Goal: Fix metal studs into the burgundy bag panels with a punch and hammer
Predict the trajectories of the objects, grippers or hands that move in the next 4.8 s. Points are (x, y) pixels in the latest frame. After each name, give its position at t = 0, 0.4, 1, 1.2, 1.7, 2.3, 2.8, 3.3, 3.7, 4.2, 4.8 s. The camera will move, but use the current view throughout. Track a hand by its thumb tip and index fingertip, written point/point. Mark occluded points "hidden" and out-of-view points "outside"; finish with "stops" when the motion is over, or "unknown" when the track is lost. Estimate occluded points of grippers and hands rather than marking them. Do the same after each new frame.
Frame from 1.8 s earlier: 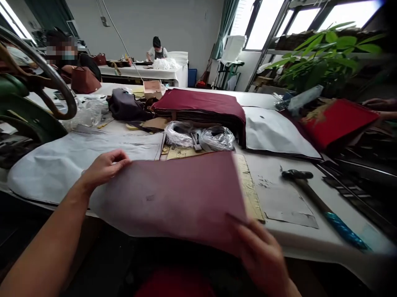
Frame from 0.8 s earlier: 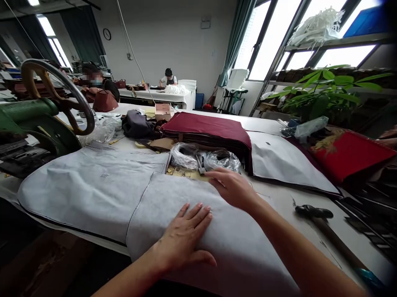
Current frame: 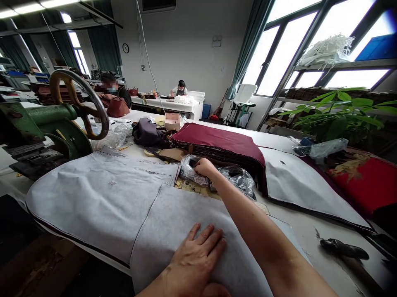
small silver metal plate: hidden (200, 159) (218, 238) (219, 237) (217, 236) (219, 237) (222, 239) (222, 239) (222, 239) (222, 239) hidden
small dark metal plate: hidden hidden hidden hidden hidden hidden hidden hidden (242, 172) (236, 180) (218, 237)
right hand: (191, 168)/(194, 167) (198, 160)/(198, 162) (223, 234)/(221, 236) (224, 236)/(221, 237) (222, 236)/(220, 235) (226, 248)/(220, 234) (231, 176)/(231, 176) (234, 174)/(232, 174) (242, 172)/(239, 172) (237, 185)/(234, 181) (227, 245)/(218, 240)

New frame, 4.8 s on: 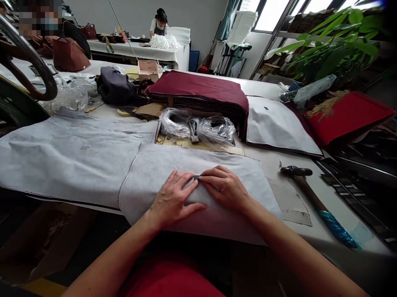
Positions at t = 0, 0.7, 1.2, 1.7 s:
steel punch: (194, 132) (194, 132) (193, 124) (214, 151)
right hand: (205, 182)/(197, 180) (207, 186)/(198, 182) (189, 138)/(193, 137) (210, 158)/(203, 160)

